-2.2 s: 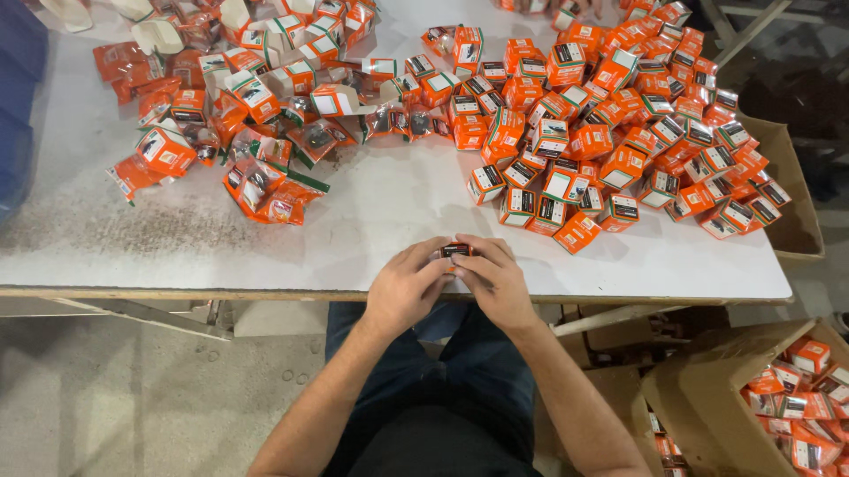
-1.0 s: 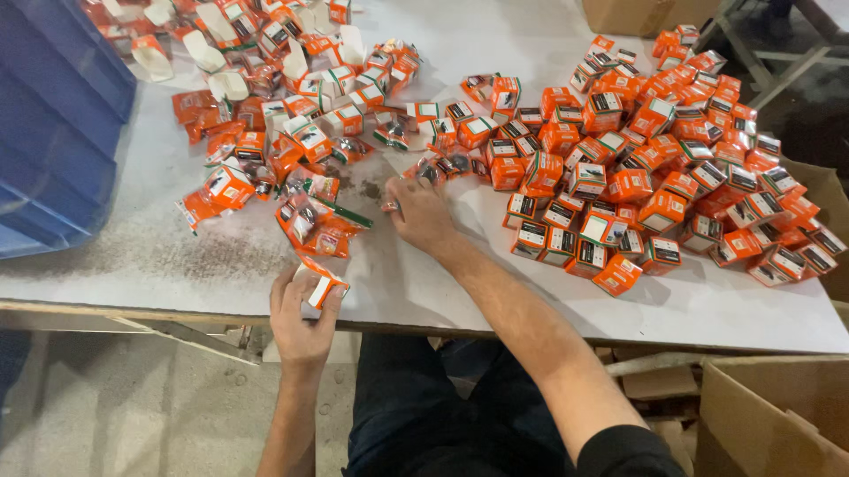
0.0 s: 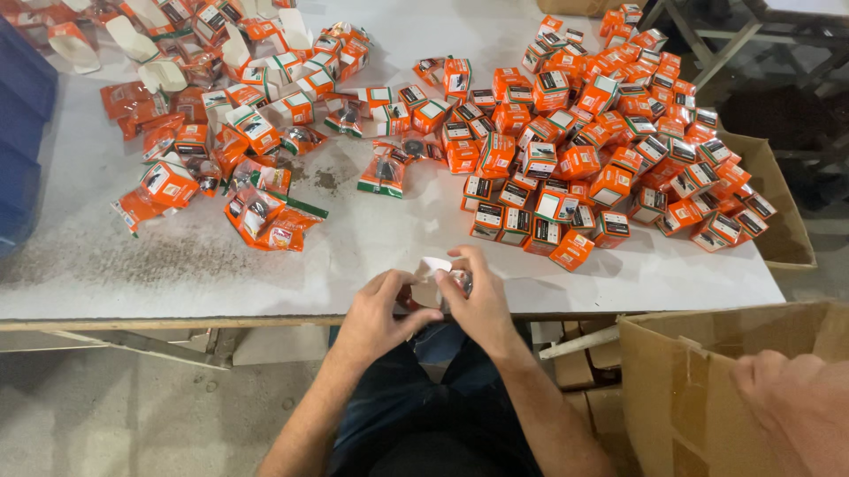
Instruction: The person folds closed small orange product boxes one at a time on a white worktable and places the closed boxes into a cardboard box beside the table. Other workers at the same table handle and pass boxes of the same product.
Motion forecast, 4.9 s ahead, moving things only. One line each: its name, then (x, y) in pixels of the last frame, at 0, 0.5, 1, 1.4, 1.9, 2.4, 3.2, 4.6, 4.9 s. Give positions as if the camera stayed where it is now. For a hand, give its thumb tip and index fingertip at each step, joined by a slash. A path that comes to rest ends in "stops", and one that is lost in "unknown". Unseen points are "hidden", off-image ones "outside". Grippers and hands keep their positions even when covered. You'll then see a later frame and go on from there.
small orange product box: (424, 289) (441, 282) (438, 278) (436, 278) (440, 271) (443, 265) (438, 273) (441, 258) (481, 190)
orange plastic packet with part: (459, 280) (477, 277) (485, 278) (437, 278) (442, 268) (447, 260) hidden hidden hidden
left hand: (432, 309)/(413, 279) (426, 302)/(412, 285) (436, 302)/(432, 258) (437, 299)/(434, 254) (440, 296)/(432, 262) (439, 296)/(440, 266) (435, 296)/(423, 277) (436, 286)/(441, 259) (416, 178)/(421, 152)
right hand: (440, 273)/(452, 250) (463, 276)/(462, 256) (482, 288)/(497, 253) (451, 283)/(442, 264) (450, 277)/(449, 264) (451, 282)/(448, 264) (449, 290)/(443, 269) (443, 281)/(445, 263) (474, 203)/(492, 180)

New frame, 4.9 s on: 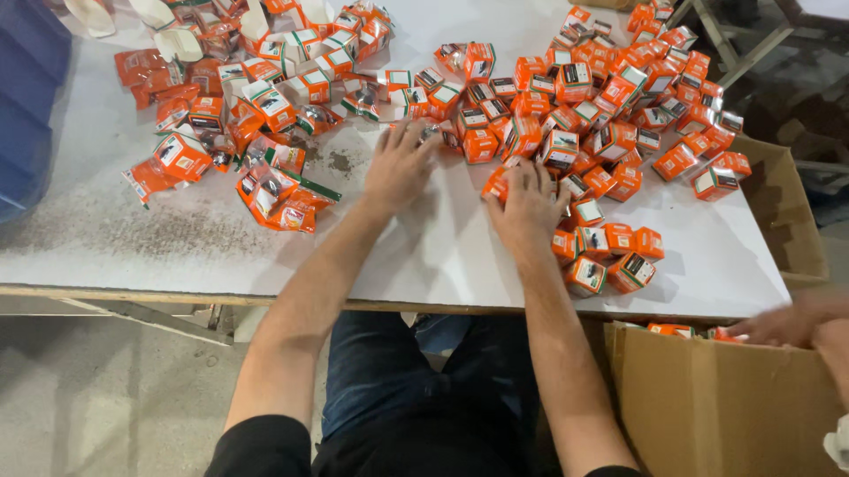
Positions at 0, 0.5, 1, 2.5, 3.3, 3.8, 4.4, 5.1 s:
small orange product box: (499, 184) (458, 118) (458, 118) hidden hidden hidden hidden hidden
orange plastic packet with part: (439, 135) (440, 138) (404, 149) (417, 163) (411, 192) stops
orange plastic packet with part: (451, 57) (451, 57) (451, 57) (447, 89) (498, 201) (527, 208) (476, 265) (466, 264)
small orange product box: hidden hidden hidden (436, 154) (436, 154) (470, 165) (452, 254) (445, 245)
left hand: (430, 168)/(438, 141) (434, 147)/(454, 116) (413, 180)/(409, 164) (458, 232)/(454, 200) (431, 163)/(424, 127) (466, 176)/(484, 152) (421, 282)/(445, 255) (444, 268)/(437, 234)
right hand: (487, 196)/(507, 175) (492, 121)/(495, 106) (507, 105)/(517, 99) (429, 86)/(448, 82) (498, 178)/(486, 190) (534, 182)/(532, 179) (459, 258)/(456, 239) (461, 274)/(480, 244)

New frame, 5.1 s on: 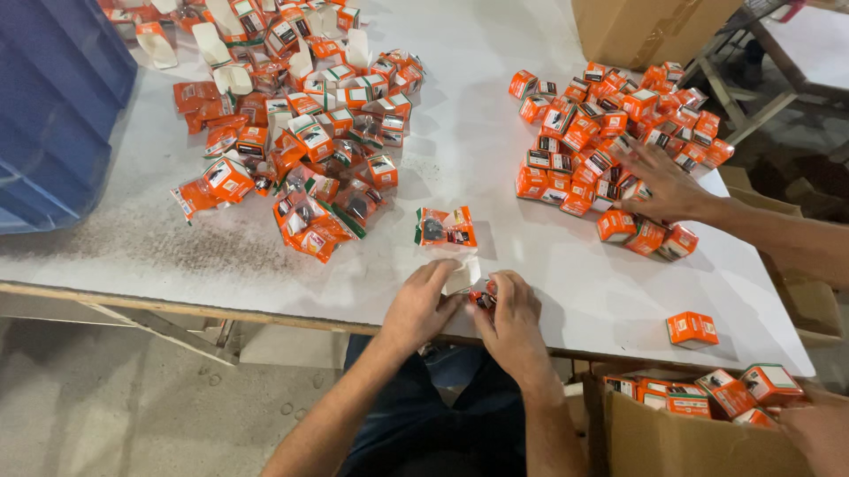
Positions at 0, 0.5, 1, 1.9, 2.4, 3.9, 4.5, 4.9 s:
orange plastic packet with part: (446, 228) (446, 228) (446, 228) (446, 228) (446, 228) (446, 228) (446, 263) (502, 287)
orange plastic packet with part: (483, 297) (484, 276) (469, 287) (466, 280) hidden hidden hidden hidden
small orange product box: (459, 277) (459, 280) (466, 281) (464, 276) (466, 288) (482, 273) (542, 203) (542, 203)
small orange product box: (381, 170) (381, 170) (381, 170) (381, 170) (381, 170) (381, 170) (412, 191) (454, 278)
left hand: (461, 299)/(456, 265) (464, 306)/(464, 255) (462, 307)/(468, 269) (455, 305)/(462, 287) (456, 309)/(455, 272) (437, 297)/(452, 266) (422, 211)/(416, 186) (446, 308)/(454, 278)
right hand: (476, 306)/(497, 278) (472, 299)/(469, 270) (474, 280)/(481, 270) (485, 292)/(483, 271) (473, 299)/(468, 277) (486, 296)/(491, 267) (439, 271)/(438, 246) (474, 286)/(480, 272)

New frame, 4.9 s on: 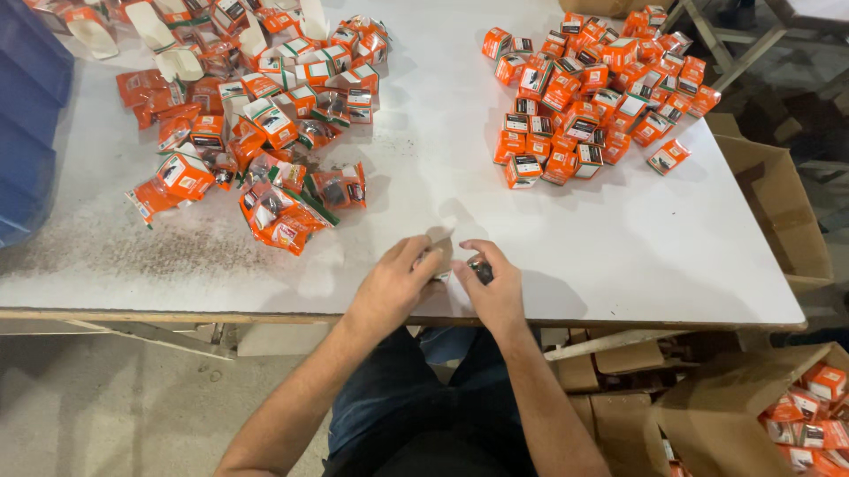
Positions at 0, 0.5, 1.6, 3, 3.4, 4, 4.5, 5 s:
orange plastic packet with part: (341, 186) (341, 186) (341, 186) (341, 186) (341, 186) (341, 186) (352, 197) (507, 271)
orange plastic packet with part: (479, 269) (476, 278) (455, 277) hidden hidden hidden hidden hidden
small orange product box: (436, 258) (446, 281) (455, 275) (456, 274) (456, 275) (522, 208) (605, 199) (605, 199)
small orange product box: (271, 123) (271, 123) (271, 123) (271, 123) (271, 123) (271, 123) (267, 121) (432, 244)
left hand: (432, 289)/(436, 258) (432, 310)/(423, 285) (448, 299)/(450, 259) (452, 293)/(440, 275) (449, 296)/(435, 268) (406, 271)/(404, 239) (276, 112)/(259, 88) (431, 273)/(421, 242)
right hand: (459, 263)/(465, 249) (461, 267)/(469, 268) (459, 294)/(460, 257) (463, 285)/(459, 257) (460, 287)/(455, 270) (524, 234)/(533, 203) (350, 219)/(358, 196) (499, 266)/(490, 257)

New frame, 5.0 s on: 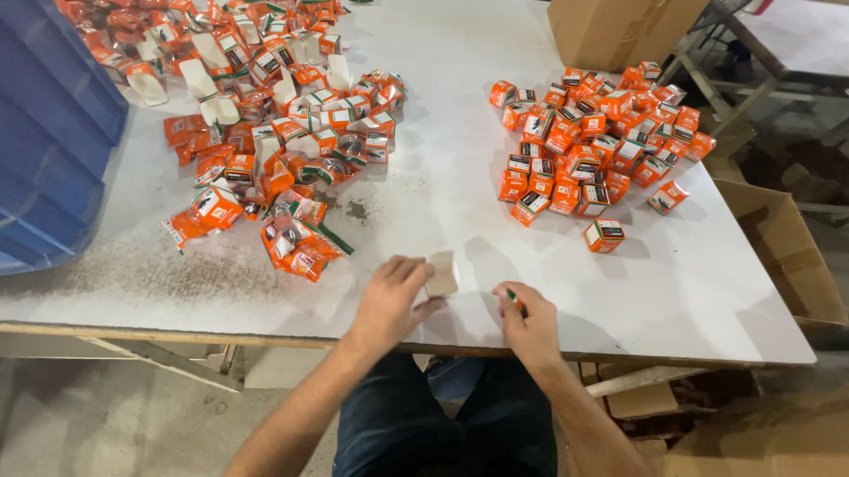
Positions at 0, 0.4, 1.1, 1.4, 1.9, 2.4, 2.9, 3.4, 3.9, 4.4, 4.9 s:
orange plastic packet with part: (513, 302) (492, 303) (528, 329) (475, 304) (470, 309) (464, 296) (469, 301) hidden hidden hidden hidden
small orange product box: (440, 274) (461, 309) (462, 300) (460, 300) (470, 303) (468, 295) (468, 292) (464, 296) (467, 303) (490, 273) hidden
orange plastic packet with part: (299, 242) (299, 242) (299, 242) (299, 242) (299, 242) (299, 242) (299, 242) (299, 242) (299, 242) (299, 242) (414, 280)
left hand: (440, 303)/(430, 272) (438, 325)/(445, 306) (461, 325)/(456, 289) (462, 325)/(458, 281) (463, 332)/(464, 298) (459, 327)/(459, 305) (456, 324)/(463, 293) (459, 324)/(460, 302) (457, 324)/(447, 295) (429, 320)/(434, 288) (384, 290)/(390, 272)
right hand: (505, 299)/(497, 290) (479, 294)/(486, 278) (518, 316)/(531, 296) (484, 318)/(494, 299) (472, 308)/(481, 293) (470, 316)/(473, 295) (465, 312)/(474, 288) (473, 302)/(485, 281) (468, 313)/(464, 296) (493, 303)/(491, 279) (395, 313)/(405, 274)

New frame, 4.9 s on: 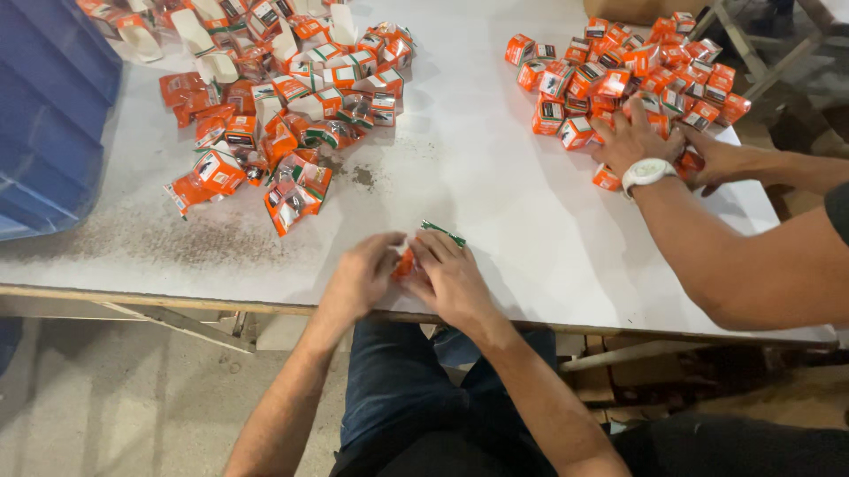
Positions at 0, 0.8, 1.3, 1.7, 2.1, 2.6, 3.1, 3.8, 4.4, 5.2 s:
orange plastic packet with part: (422, 249) (457, 288) (474, 274) (509, 279) (491, 278) (486, 281) (494, 282) (506, 283) (465, 267) (471, 263)
small orange product box: (382, 109) (471, 135) (603, 167) (603, 167) (603, 167) hidden hidden hidden hidden hidden
small orange product box: (304, 110) (304, 110) (309, 96) (427, 146) (469, 275) (452, 268) (457, 284) (462, 267) (464, 267) (471, 266)
left hand: (391, 259)/(397, 241) (473, 132)/(477, 89) (348, 105)/(322, 81) (432, 182)/(448, 124) (462, 293)/(489, 235) (466, 313)/(497, 286) (438, 306)/(449, 277) (458, 289)/(449, 253) (463, 294)/(462, 254) (463, 290)/(467, 264)
right hand: (402, 282)/(412, 243) (460, 290)/(447, 267) (481, 289)/(469, 270) (486, 269)/(485, 248) (466, 279)/(462, 254) (472, 276)/(472, 258) (476, 271)/(474, 263) (494, 303)/(504, 267) (475, 267)/(474, 253) (505, 280)/(521, 258)

